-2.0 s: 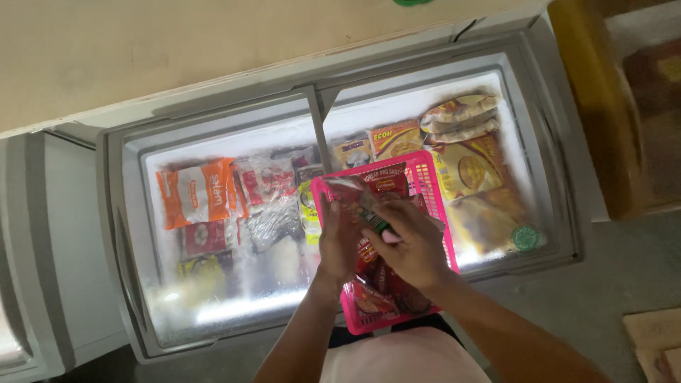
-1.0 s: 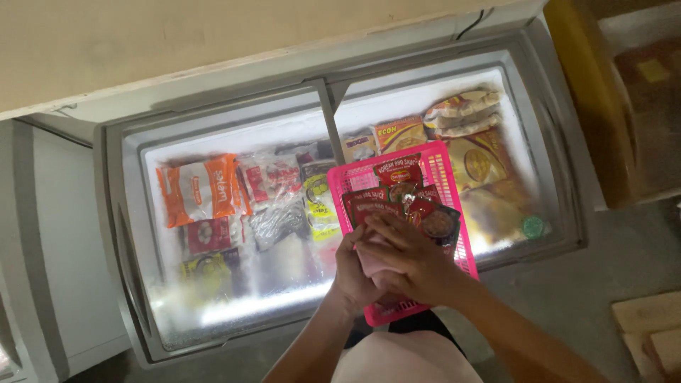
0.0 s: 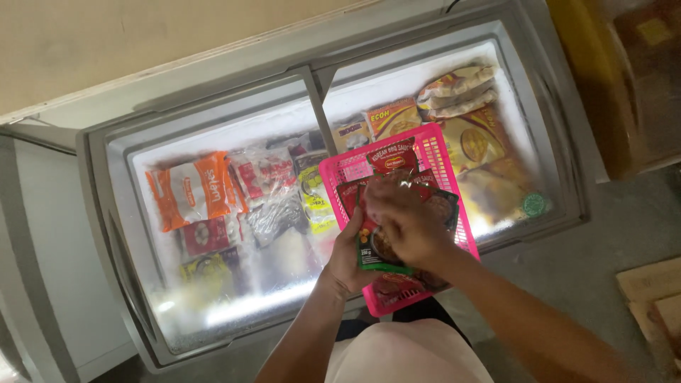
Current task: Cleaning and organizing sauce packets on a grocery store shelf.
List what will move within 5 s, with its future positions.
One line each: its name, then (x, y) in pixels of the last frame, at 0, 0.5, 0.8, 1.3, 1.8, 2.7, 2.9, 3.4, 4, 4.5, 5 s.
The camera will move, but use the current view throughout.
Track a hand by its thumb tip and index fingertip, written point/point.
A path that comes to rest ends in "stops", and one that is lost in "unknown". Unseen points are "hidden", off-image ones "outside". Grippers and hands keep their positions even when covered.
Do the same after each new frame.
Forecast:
pink cleaning cloth: (376, 204) (353, 219) (381, 192) (366, 185) (368, 217) (387, 203) (363, 220) (384, 229) (394, 225) stops
red Korean BBQ sauce packet: (381, 234) (373, 230) (372, 229) (378, 231) (353, 198) (375, 218) (376, 210) (361, 214) (356, 212) (359, 220) (359, 219)
left hand: (357, 208)/(396, 207) (334, 200)/(374, 202) (352, 209)/(382, 201) (363, 215)/(386, 209) (327, 186)/(363, 188) (345, 197)/(384, 190) (341, 194)/(382, 195) (340, 206)/(373, 196) (351, 206)/(371, 191) (356, 209)/(380, 193) (354, 208)/(376, 191)
right hand: (379, 211)/(378, 179) (365, 237)/(346, 226) (394, 208)/(375, 194) (387, 188)/(374, 179) (387, 227)/(371, 220) (396, 215)/(383, 197) (368, 239)/(352, 213) (386, 241)/(366, 229) (381, 230)/(388, 217) (386, 232)/(383, 215) (394, 233)/(391, 220)

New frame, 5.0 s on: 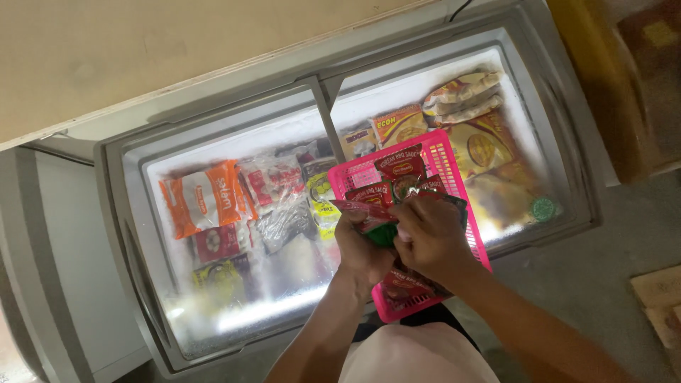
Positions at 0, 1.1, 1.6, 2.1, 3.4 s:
pink cleaning cloth: (403, 232) (368, 248) (396, 224) (402, 185) (436, 138)
red Korean BBQ sauce packet: (367, 221) (348, 204) (363, 200) (385, 209) (371, 169)
left hand: (363, 211)/(384, 194) (345, 213)/(376, 192) (360, 213)/(394, 195) (349, 193)/(393, 194) (310, 133)/(335, 132)
right hand: (402, 235)/(399, 222) (380, 258)/(375, 230) (411, 241)/(397, 229) (417, 205)/(403, 179) (407, 120)/(412, 121)

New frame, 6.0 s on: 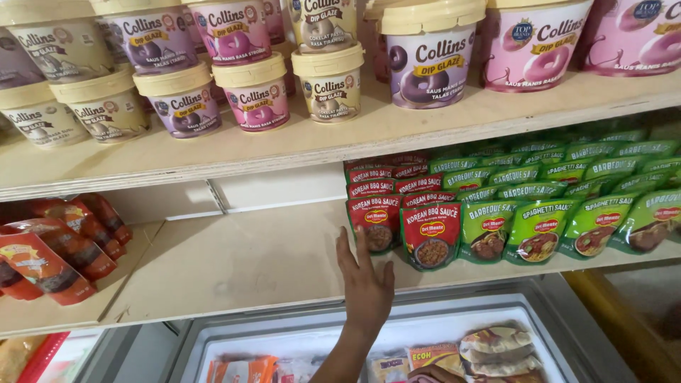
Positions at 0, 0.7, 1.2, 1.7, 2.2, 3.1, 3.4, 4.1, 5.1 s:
pink cleaning cloth: hidden outside outside outside outside outside (386, 369) outside outside
left hand: (390, 263)/(358, 228) outside outside outside outside/(385, 379) outside/(400, 382) (363, 376)/(408, 373) (367, 382)/outside outside/(411, 382)
right hand: outside/(412, 375) outside outside outside/(412, 382) outside outside outside/(389, 381) outside outside

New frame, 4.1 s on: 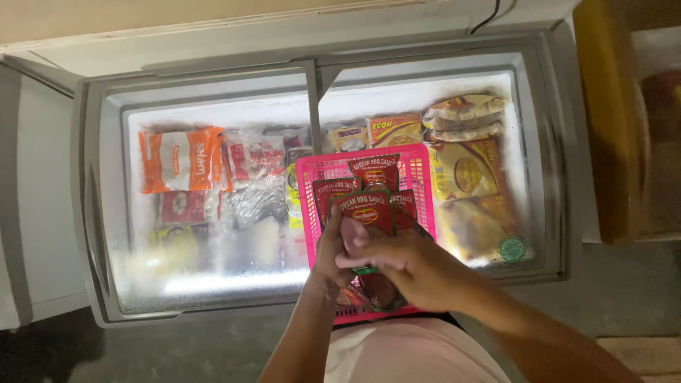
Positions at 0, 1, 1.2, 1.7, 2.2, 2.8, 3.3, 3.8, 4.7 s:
pink cleaning cloth: (358, 243) (386, 220) (383, 206) (408, 233) (401, 232) hidden hidden hidden (389, 218)
red Korean BBQ sauce packet: (367, 227) (373, 239) (373, 230) (379, 220) (377, 209) (380, 204) (382, 209) (382, 204) (338, 220)
left hand: (336, 204)/(378, 215) (364, 208)/(387, 206) (359, 209)/(381, 205) (370, 211)/(388, 201) (375, 227)/(359, 193) (381, 225)/(371, 197) (378, 216)/(377, 199) (381, 229)/(365, 190) (338, 227)/(360, 210)
right hand: (385, 263)/(359, 245) (384, 263)/(380, 225) (381, 255)/(379, 224) (397, 229)/(390, 211) (389, 227)/(394, 222) (400, 227)/(410, 227) (395, 218)/(408, 227) (393, 224)/(406, 225) (416, 218)/(399, 209)

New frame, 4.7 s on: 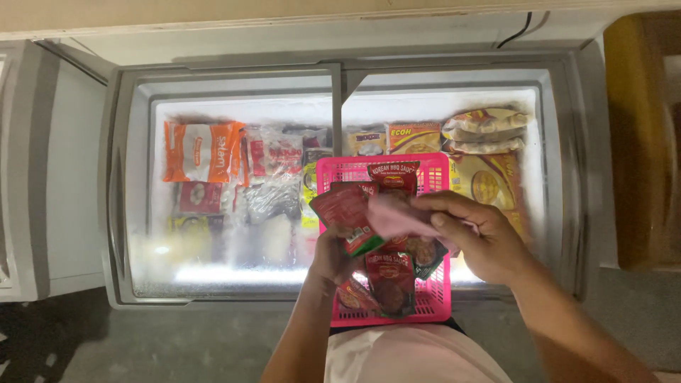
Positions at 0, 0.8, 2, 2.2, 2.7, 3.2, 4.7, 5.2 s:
pink cleaning cloth: (402, 219) (368, 236) (383, 223) (385, 204) (385, 204) (417, 164) (437, 260) (442, 212)
red Korean BBQ sauce packet: (349, 219) (382, 218) (376, 226) (381, 241) (391, 244) (394, 226) (383, 221) (391, 173)
left hand: (349, 226)/(372, 210) (336, 212)/(384, 213) (350, 205)/(384, 191) (342, 202)/(376, 197) (363, 200)/(399, 198) (367, 202)/(401, 198) (359, 189)/(380, 186) (390, 147)/(401, 142)
right hand: (429, 220)/(413, 210) (384, 276)/(352, 256) (398, 296)/(360, 266) (414, 254)/(380, 223) (408, 223)/(392, 192) (431, 200)/(421, 165) (443, 238)/(426, 230) (448, 160)/(445, 156)

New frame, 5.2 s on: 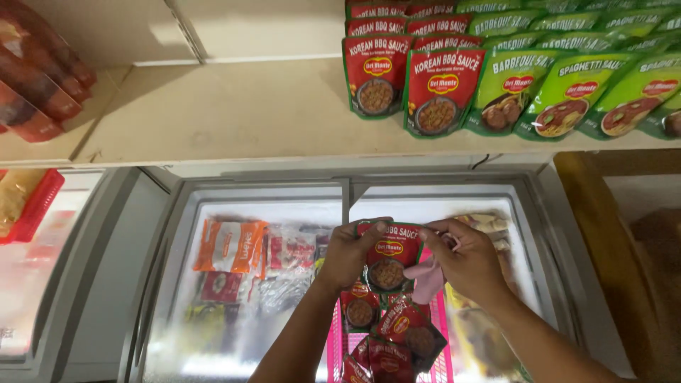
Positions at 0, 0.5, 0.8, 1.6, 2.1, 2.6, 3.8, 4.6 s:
pink cleaning cloth: (428, 277) (449, 258) (440, 220) (417, 231) (414, 257) hidden hidden (417, 324)
red Korean BBQ sauce packet: (389, 256) (388, 225) (386, 186) (364, 135) (370, 135) (372, 138) (373, 114) (373, 114)
red Korean BBQ sauce packet: (411, 329) hidden hidden hidden hidden hidden (399, 323) (406, 305)
left hand: (382, 225)/(390, 223) (381, 202)/(385, 200) (372, 151)/(380, 157) (361, 157)/(323, 111) (367, 157)/(333, 106) (364, 162)/(333, 112) (386, 322)/(387, 311) (378, 326)/(379, 322)
right hand: (426, 235)/(424, 233) (429, 210)/(427, 207) (434, 161)/(428, 155) (388, 162)/(390, 148) (392, 254)/(389, 235) (391, 284)/(392, 273) (397, 316)/(396, 308) (407, 325)/(410, 315)

